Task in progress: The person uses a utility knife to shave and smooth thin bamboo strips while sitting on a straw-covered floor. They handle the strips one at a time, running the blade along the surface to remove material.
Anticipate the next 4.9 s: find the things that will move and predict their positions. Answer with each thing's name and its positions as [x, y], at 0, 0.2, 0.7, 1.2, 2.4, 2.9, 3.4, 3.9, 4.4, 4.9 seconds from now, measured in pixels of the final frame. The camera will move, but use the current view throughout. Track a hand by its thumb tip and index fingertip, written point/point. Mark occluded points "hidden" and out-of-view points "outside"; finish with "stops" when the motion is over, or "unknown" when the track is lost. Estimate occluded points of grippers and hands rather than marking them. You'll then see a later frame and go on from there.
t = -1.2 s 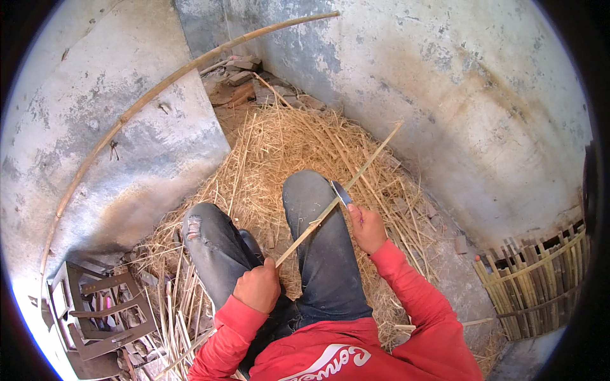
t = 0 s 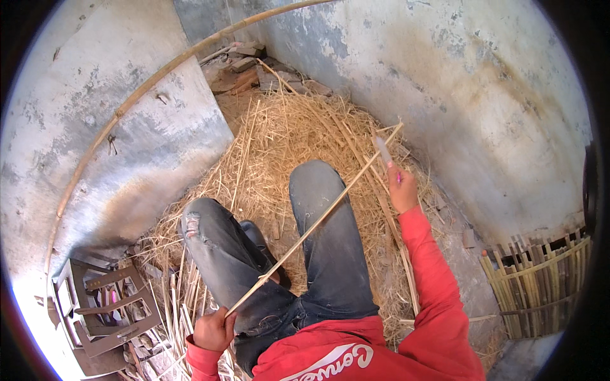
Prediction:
thin bamboo strip: [263, 279] [259, 282] [272, 264] [275, 262] [309, 231] [308, 231] [315, 224] [313, 224] [308, 237] [304, 243]
knife with pink handle: [389, 161] [390, 150] [382, 173] [376, 178] [371, 167] [366, 168] [319, 218] [329, 223] [342, 211] [353, 200]
left hand: [234, 315]/[226, 321] [231, 316]/[225, 321] [240, 301]/[231, 305] [245, 299]/[236, 304] [277, 275]/[271, 281] [278, 276]/[281, 281] [281, 275]/[276, 286] [280, 279]/[282, 287] [285, 275]/[290, 284] [278, 285]/[273, 289]
right hand: [388, 165]/[387, 175] [388, 155]/[389, 168] [381, 175]/[384, 189] [378, 178]/[380, 190] [368, 173]/[370, 185] [362, 174]/[367, 189] [334, 214]/[346, 227] [330, 229]/[340, 241] [339, 221]/[349, 223] [344, 204]/[359, 215]

